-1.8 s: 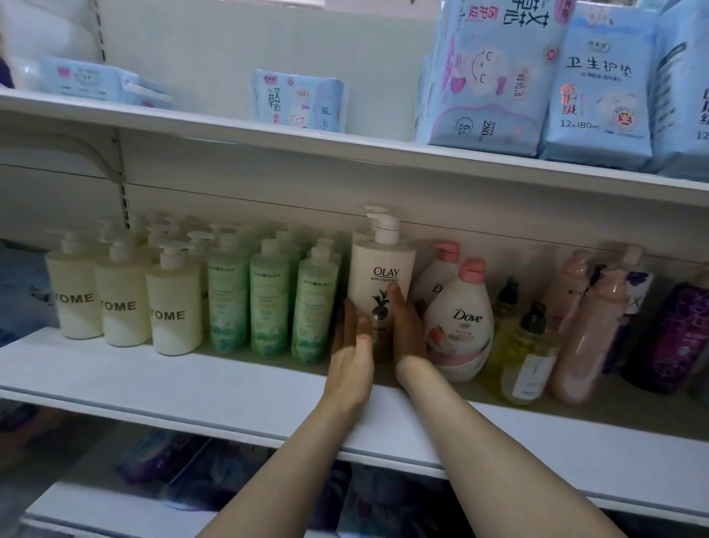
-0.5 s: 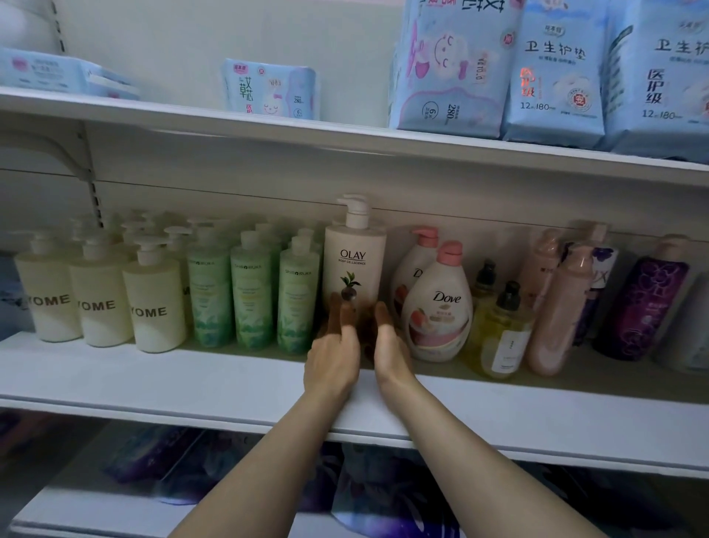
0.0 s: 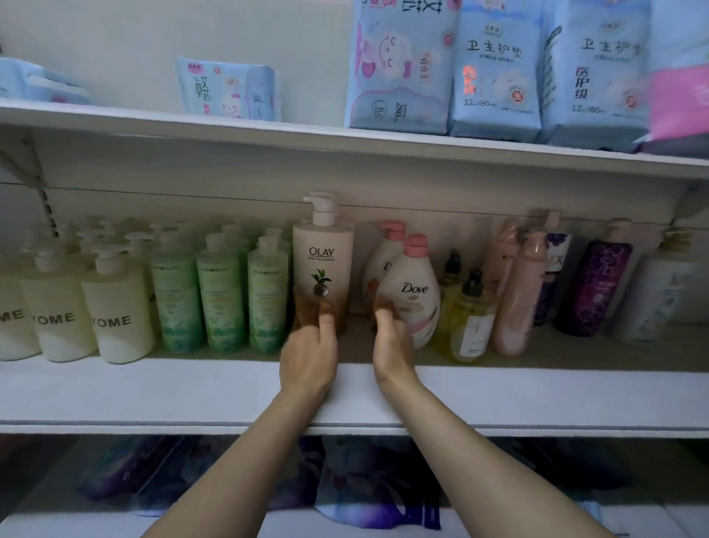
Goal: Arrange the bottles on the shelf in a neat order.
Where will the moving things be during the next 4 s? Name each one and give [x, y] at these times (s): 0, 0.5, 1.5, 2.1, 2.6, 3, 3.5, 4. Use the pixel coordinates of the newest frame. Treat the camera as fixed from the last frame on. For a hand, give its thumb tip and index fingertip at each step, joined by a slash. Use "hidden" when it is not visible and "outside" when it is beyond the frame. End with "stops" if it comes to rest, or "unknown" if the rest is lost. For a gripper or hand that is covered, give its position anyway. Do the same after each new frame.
Dove bottle with pink pump: [409, 297] [408, 296] [391, 295] stops
left hand: [322, 302]/[317, 313] [382, 308]/[377, 281] [371, 301]/[362, 291] [365, 300]/[361, 292] [369, 300]/[365, 294] [318, 309]/[320, 308] [321, 300]/[329, 312] [308, 296]/[324, 304]
right hand: [379, 299]/[363, 306] [429, 282]/[405, 304] [411, 270]/[402, 277] [417, 286]/[407, 291] [408, 300]/[398, 301] [392, 308]/[381, 306] [352, 307]/[340, 298] [349, 301]/[344, 297]

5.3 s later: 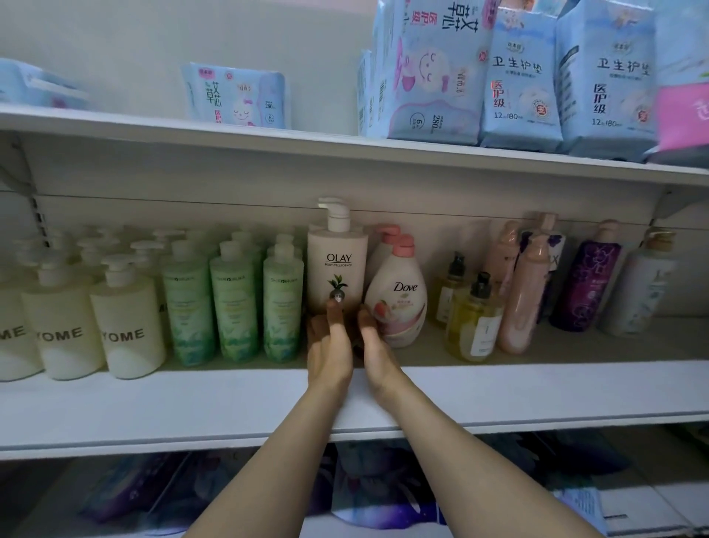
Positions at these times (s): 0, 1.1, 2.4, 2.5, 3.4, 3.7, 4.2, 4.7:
yellow bottle with black pump: [449, 292] [449, 292] [447, 284] [447, 284] [440, 284] [444, 284] [435, 285] [443, 282]
left hand: [327, 302]/[326, 309] [455, 303]/[432, 303] [456, 309]/[458, 320] [460, 304]/[456, 313] [441, 310]/[457, 344] [436, 312]/[452, 340] [429, 315]/[430, 327] [435, 316]/[432, 330]
right hand: [356, 310]/[350, 307] [517, 318]/[493, 307] [492, 286]/[484, 292] [490, 287]/[481, 292] [495, 300]/[481, 296] [489, 287]/[488, 291] [490, 292]/[477, 294] [484, 305]/[452, 309]

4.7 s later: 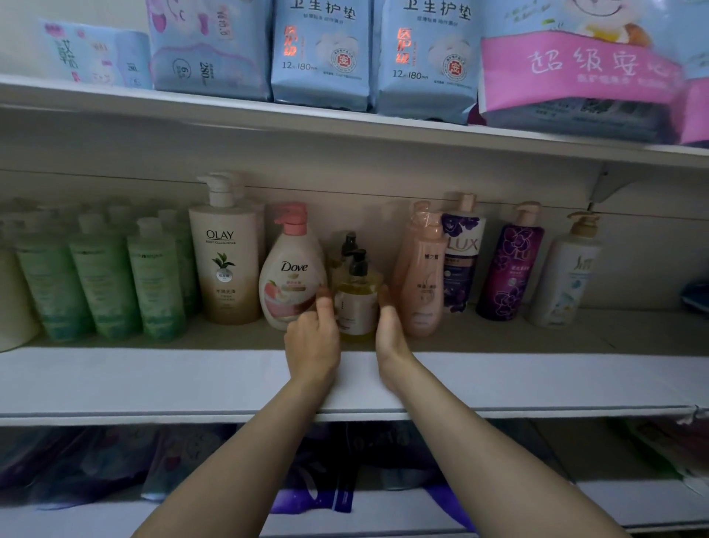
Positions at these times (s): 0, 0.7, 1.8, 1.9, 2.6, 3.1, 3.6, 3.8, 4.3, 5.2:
slim peach pump bottle: [424, 278] [428, 280] [418, 278] [418, 278] [415, 278] [413, 276] [411, 279] [406, 277] [402, 269] [400, 270]
slim peach pump bottle: [410, 247] [410, 247] hidden hidden [392, 251] [388, 250] [388, 247] [388, 247] [388, 247] hidden
left hand: [317, 298]/[324, 314] [402, 296]/[416, 312] [394, 295]/[410, 316] [394, 296]/[409, 318] [397, 297]/[415, 325] [395, 297]/[406, 323] [401, 299]/[413, 328] [402, 300]/[413, 330] [394, 307]/[412, 338] [402, 304]/[413, 344]
right hand: [377, 289]/[352, 293] [462, 287]/[443, 284] [444, 270]/[435, 269] [442, 267]/[433, 266] [417, 267]/[408, 271] [430, 270]/[418, 276] [436, 293]/[408, 299] [431, 289]/[403, 299] [423, 289]/[403, 294] [419, 299]/[401, 304]

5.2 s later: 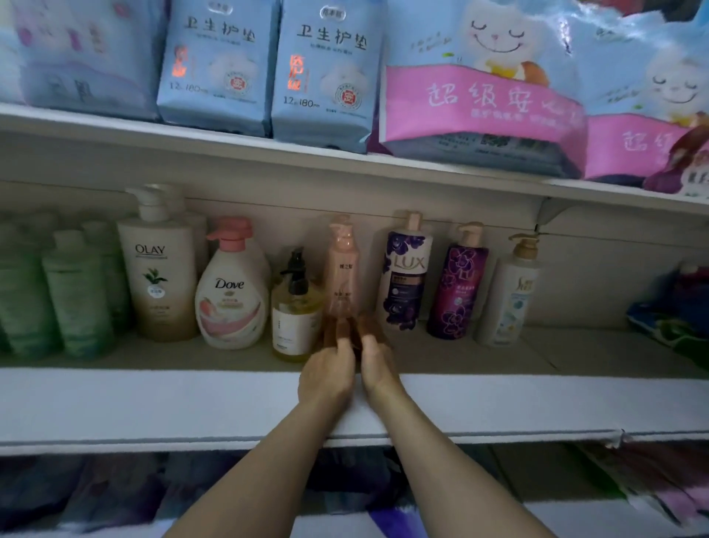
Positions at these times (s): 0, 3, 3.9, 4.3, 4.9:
white and navy Lux bottle: [405, 275] [380, 269] stops
magenta Lux pump bottle: [458, 286] [460, 281] [433, 282] [434, 280] [425, 276]
left hand: [339, 322]/[353, 362] [392, 296]/[380, 298] [425, 300]/[420, 303] [427, 299]/[416, 300] [419, 293]/[408, 296]
right hand: [356, 317]/[341, 321] [446, 294]/[438, 290] [459, 303]/[463, 297] [468, 302]/[465, 293] [449, 302]/[453, 294]

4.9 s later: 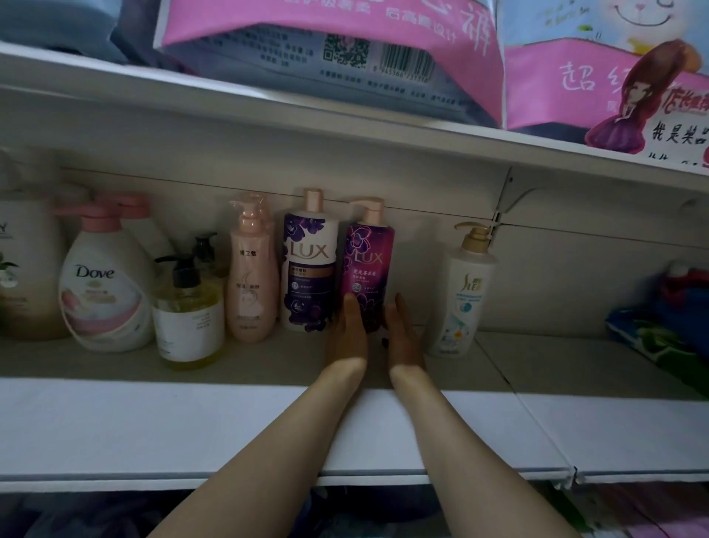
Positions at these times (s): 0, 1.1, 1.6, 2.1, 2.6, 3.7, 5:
white bottle with gold pump: [462, 296] [452, 292] [415, 281] [413, 278] [414, 278] [415, 284] [420, 277]
left hand: [346, 292]/[342, 295] [431, 313]/[431, 319] [404, 304]/[403, 304] [403, 304]/[406, 306] [398, 300]/[407, 304] [385, 321]/[393, 335] [399, 300]/[403, 308]
right hand: [387, 304]/[399, 294] [487, 316]/[462, 313] [439, 305]/[429, 302] [437, 309]/[433, 305] [426, 312]/[426, 305] [435, 313]/[441, 310] [418, 301]/[435, 294]

